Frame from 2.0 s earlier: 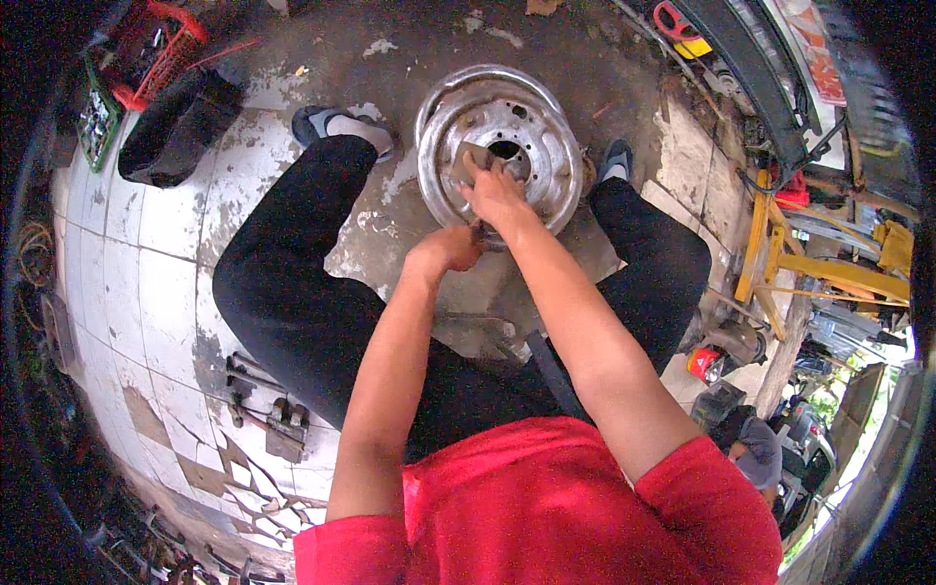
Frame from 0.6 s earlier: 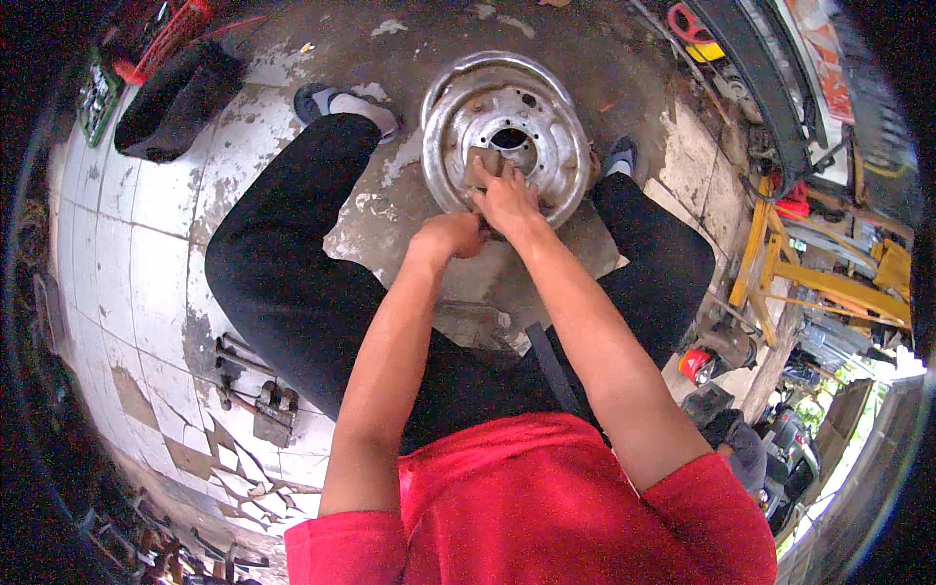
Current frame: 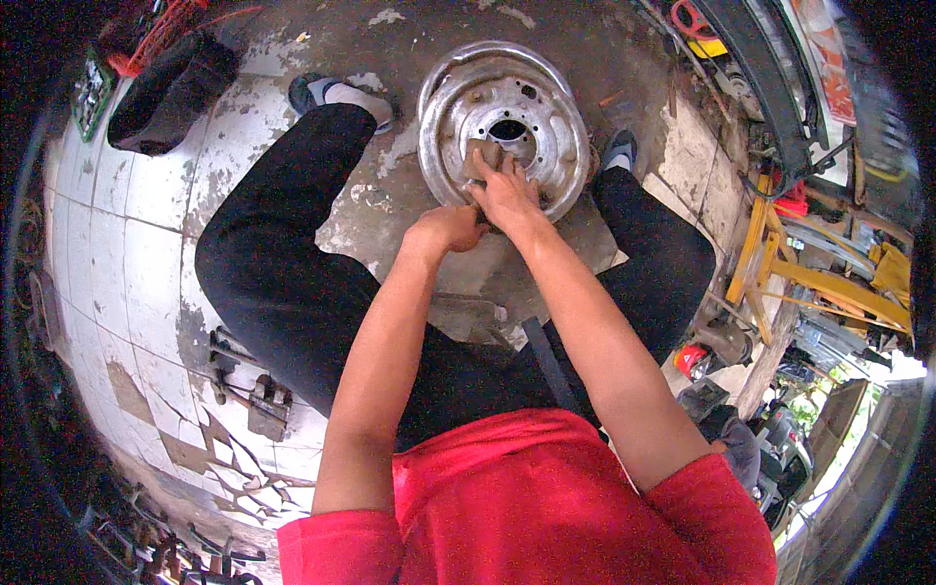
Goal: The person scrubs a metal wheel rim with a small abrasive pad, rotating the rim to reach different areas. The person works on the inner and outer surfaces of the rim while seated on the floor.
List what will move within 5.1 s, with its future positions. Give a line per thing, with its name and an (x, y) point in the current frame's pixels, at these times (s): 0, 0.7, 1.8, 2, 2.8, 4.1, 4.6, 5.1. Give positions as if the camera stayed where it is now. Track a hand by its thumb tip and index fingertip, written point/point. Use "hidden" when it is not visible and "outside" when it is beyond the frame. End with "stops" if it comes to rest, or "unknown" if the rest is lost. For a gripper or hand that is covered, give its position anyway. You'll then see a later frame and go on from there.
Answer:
brown abrasive pad: (484, 156) (488, 155) (478, 158) (479, 149) (475, 138) (481, 150) (483, 138) (481, 131)
left hand: (480, 231)/(478, 211) (484, 227)/(479, 216) (472, 233)/(470, 229) (467, 236)/(470, 229) (478, 231)/(471, 225) (481, 231)/(475, 220) (480, 229)/(472, 218) (481, 229)/(477, 212)
right hand: (469, 190)/(478, 149) (476, 186)/(482, 147) (466, 187)/(472, 148) (464, 169)/(472, 132) (468, 169)/(471, 132) (465, 174)/(473, 139) (466, 166)/(475, 130) (466, 159)/(477, 122)

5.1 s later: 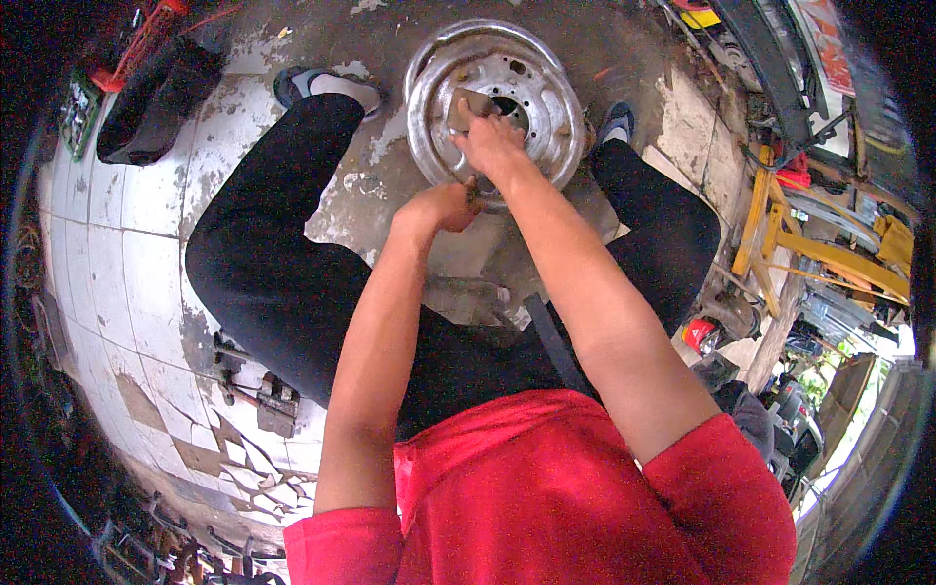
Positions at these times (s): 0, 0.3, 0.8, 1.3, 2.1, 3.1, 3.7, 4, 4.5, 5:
brown abrasive pad: (469, 110) (481, 140) (482, 145) (487, 157) (495, 156) (492, 146) (487, 141) (486, 140) (481, 133) (480, 131)
left hand: (477, 210)/(472, 192) (482, 215)/(474, 203) (469, 185)/(459, 183) (431, 164)/(443, 120) (451, 200)/(445, 186) (405, 86)/(408, 84) (397, 70)/(389, 65) (394, 73)/(388, 70) (406, 84)/(400, 81) (412, 86)/(400, 83)
right hand: (456, 139)/(465, 101) (467, 172)/(471, 132) (481, 177)/(477, 142) (488, 198)/(482, 160) (489, 192)/(485, 155) (479, 175)/(476, 138) (475, 172)/(474, 136) (475, 173)/(472, 135) (472, 167)/(470, 130) (469, 163)/(468, 127)

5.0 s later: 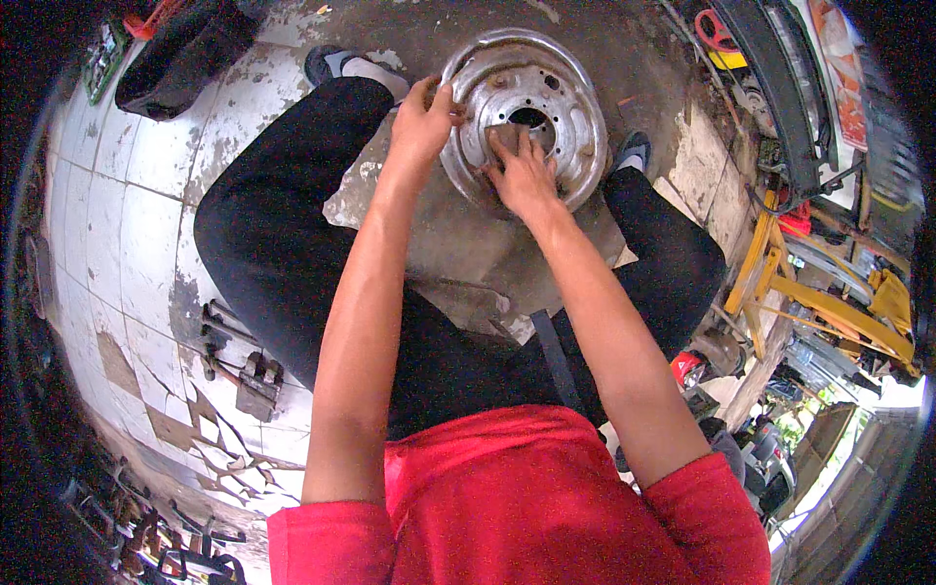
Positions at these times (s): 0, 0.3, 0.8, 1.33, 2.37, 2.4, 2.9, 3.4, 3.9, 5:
brown abrasive pad: (505, 140) (509, 152) (514, 155) (511, 157) (517, 167) (517, 167) (510, 152) (506, 141) (501, 128) (501, 122)
left hand: (450, 85)/(436, 80) (454, 85)/(433, 75) (451, 90)/(427, 75) (453, 92)/(429, 78) (460, 102)/(435, 86) (460, 99)/(436, 85) (450, 98)/(428, 87) (454, 95)/(425, 82) (450, 97)/(419, 83) (457, 99)/(428, 82)
right hand: (489, 170)/(494, 135) (494, 178)/(496, 146) (493, 182)/(498, 148) (497, 189)/(498, 150) (500, 203)/(502, 165) (499, 200)/(501, 162) (490, 189)/(497, 151) (484, 170)/(490, 133) (484, 160)/(487, 124) (481, 153)/(490, 115)

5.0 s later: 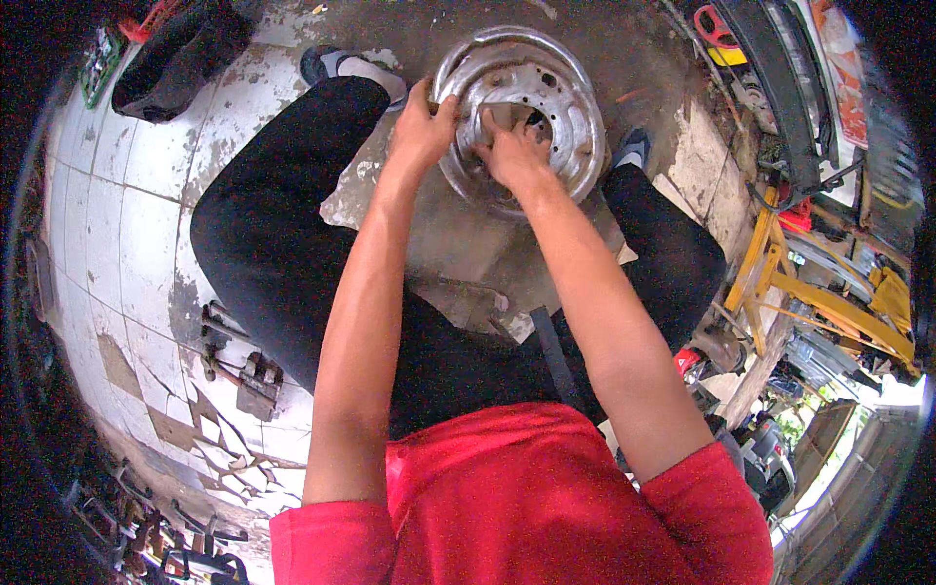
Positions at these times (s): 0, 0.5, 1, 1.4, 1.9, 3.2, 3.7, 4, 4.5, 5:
brown abrasive pad: (499, 118) (499, 116) (505, 123) (503, 146) stops
left hand: (454, 96)/(425, 80) (457, 97)/(429, 80) (459, 100)/(432, 86) (459, 100)/(431, 84) (456, 103)/(431, 89) (455, 110)/(432, 96) stops
right hand: (479, 150)/(487, 112) (479, 146)/(490, 108) (484, 153)/(493, 114) (489, 178)/(494, 138) (493, 182)/(493, 140) (486, 179)/(487, 138) (486, 176)/(489, 138) unknown

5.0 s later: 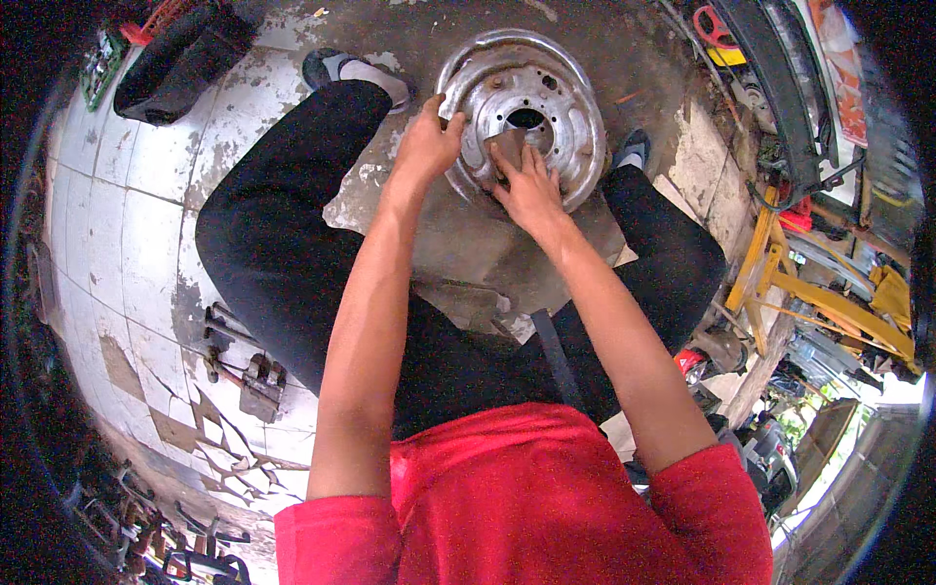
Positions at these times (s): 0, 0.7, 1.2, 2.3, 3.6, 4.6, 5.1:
brown abrasive pad: (506, 148) (504, 149) (502, 146) (498, 122) (499, 123) (506, 149) (504, 152)
right hand: (489, 185)/(494, 142) (493, 187)/(494, 145) (490, 182)/(492, 140) (485, 153)/(491, 113) (490, 157)/(492, 118) (495, 184)/(495, 143) (492, 188)/(491, 145)

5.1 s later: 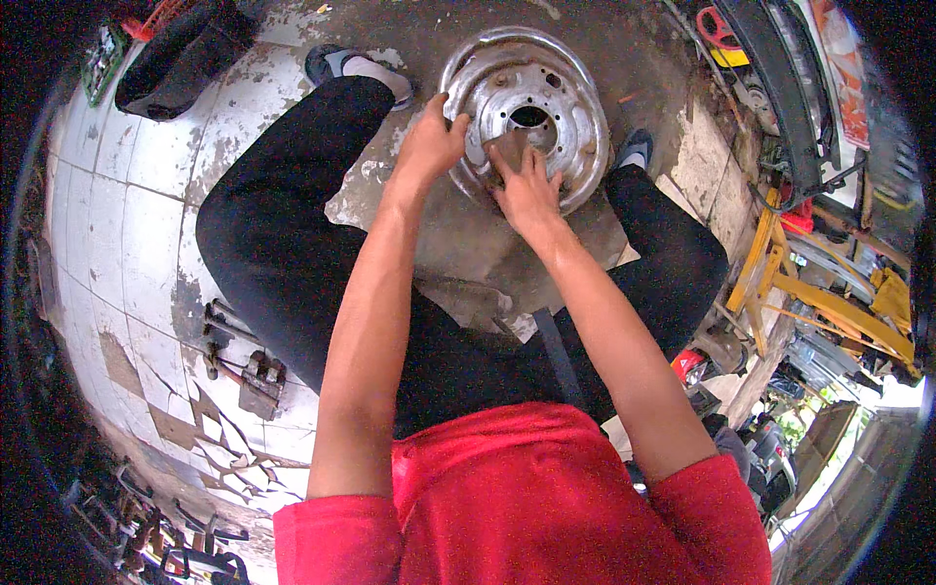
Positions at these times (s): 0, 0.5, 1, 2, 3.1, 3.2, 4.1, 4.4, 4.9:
brown abrasive pad: (507, 149) (507, 140) (510, 134) (515, 145) (509, 145) (509, 148) (508, 118) (511, 151) (514, 135)
right hand: (496, 185)/(495, 143) (495, 169)/(496, 133) (496, 167)/(498, 131) (501, 176)/(499, 140) (496, 178)/(497, 140) (500, 183)/(500, 145) (496, 151)/(499, 113) (505, 188)/(503, 148) (499, 165)/(498, 130)

